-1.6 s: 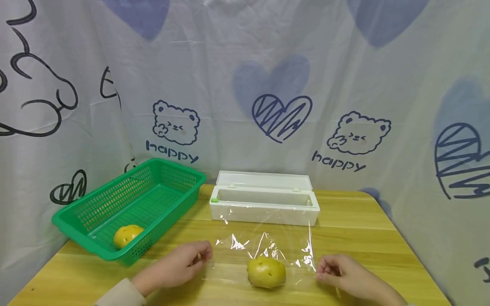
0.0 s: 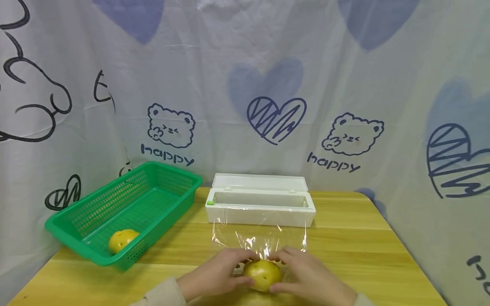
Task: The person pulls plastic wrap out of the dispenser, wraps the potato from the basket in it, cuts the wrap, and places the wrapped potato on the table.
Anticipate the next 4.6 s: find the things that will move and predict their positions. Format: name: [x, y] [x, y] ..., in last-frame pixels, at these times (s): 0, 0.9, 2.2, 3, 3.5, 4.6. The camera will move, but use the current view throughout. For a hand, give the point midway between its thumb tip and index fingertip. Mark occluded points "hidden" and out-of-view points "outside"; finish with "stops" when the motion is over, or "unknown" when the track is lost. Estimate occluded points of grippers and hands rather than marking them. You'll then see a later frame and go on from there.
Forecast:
yellow potato: [263, 275] [262, 276] [262, 265] [260, 258] [261, 249] [258, 240]
clear plastic wrap sheet: [260, 245] [260, 243] [261, 238] [260, 237] [261, 236] [258, 232]
left hand: [257, 266] [254, 265] [254, 262] [255, 249] [257, 244] [252, 233]
right hand: [266, 267] [266, 267] [265, 252] [263, 248] [263, 242] [259, 235]

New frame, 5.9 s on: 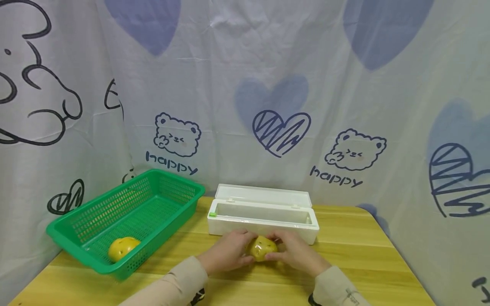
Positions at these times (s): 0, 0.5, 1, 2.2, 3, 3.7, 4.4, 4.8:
green cutter slider: [213, 215] [213, 215] [213, 215] [213, 215] [213, 214] [216, 214] [229, 215] [234, 216]
left hand: [253, 243] [254, 243] [253, 242] [216, 209] [217, 212] stops
right hand: [262, 244] [262, 243] [262, 242] [231, 212] [214, 211] [218, 212] [230, 214] [234, 214]

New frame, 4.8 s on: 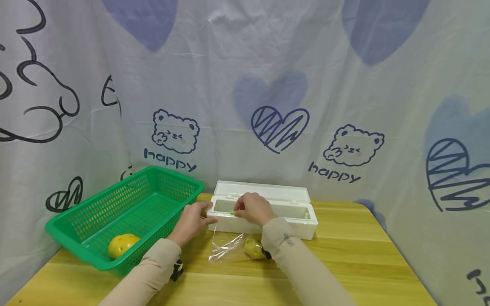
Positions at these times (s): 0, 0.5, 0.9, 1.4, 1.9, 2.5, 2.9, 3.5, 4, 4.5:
green cutter slider: [233, 212] [249, 215] [259, 215] [263, 216] [276, 217] [282, 217] [289, 218] [294, 219] [306, 220] [312, 220]
right hand: [234, 211] [250, 213] [259, 213] [263, 215] [275, 215] [281, 216] [288, 217] [292, 217] [304, 218] [309, 218]

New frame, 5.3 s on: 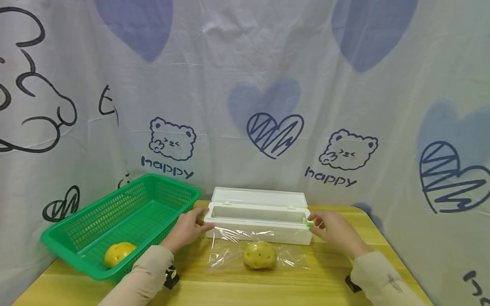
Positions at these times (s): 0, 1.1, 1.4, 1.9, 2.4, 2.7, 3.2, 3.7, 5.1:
yellow potato: [260, 255] [259, 252] [259, 252] [258, 264] [257, 268] [257, 267] [258, 267] [257, 260] [259, 268]
clear plastic wrap sheet: [258, 251] [258, 249] [258, 250] [258, 261] [257, 266] [257, 266] [258, 267] [257, 260] [262, 271]
left hand: [211, 214] [249, 249] [250, 247] [249, 258] [249, 262] [249, 259] [247, 255] [246, 246] [253, 258]
right hand: [303, 223] [264, 249] [263, 248] [262, 257] [264, 260] [264, 255] [264, 249] [265, 246] [264, 264]

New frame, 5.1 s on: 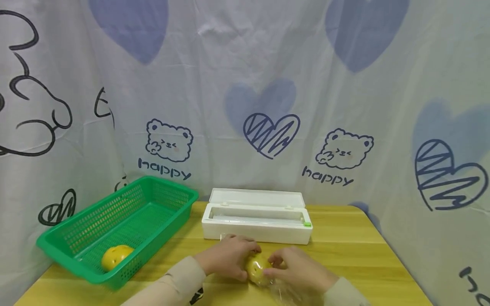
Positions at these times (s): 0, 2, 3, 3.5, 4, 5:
left hand: [252, 258] outside [248, 269] [248, 259] [249, 259] [251, 266]

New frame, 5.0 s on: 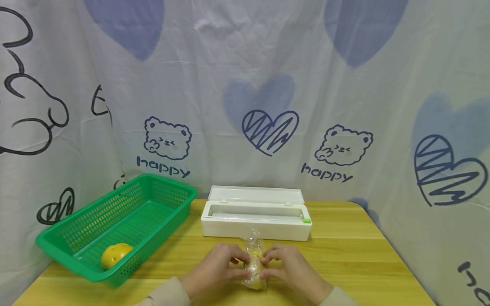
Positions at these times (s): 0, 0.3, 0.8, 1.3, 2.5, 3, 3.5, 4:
clear plastic wrap sheet: [255, 264] [254, 264] [254, 263] [255, 263] [257, 266] [260, 267] [267, 273] [260, 273]
left hand: [250, 263] [249, 267] [247, 264] [248, 261] [246, 256] [250, 258] [252, 257] [249, 252]
right hand: [257, 264] [256, 267] [258, 268] [259, 264] [260, 264] [264, 260] [267, 260] [259, 260]

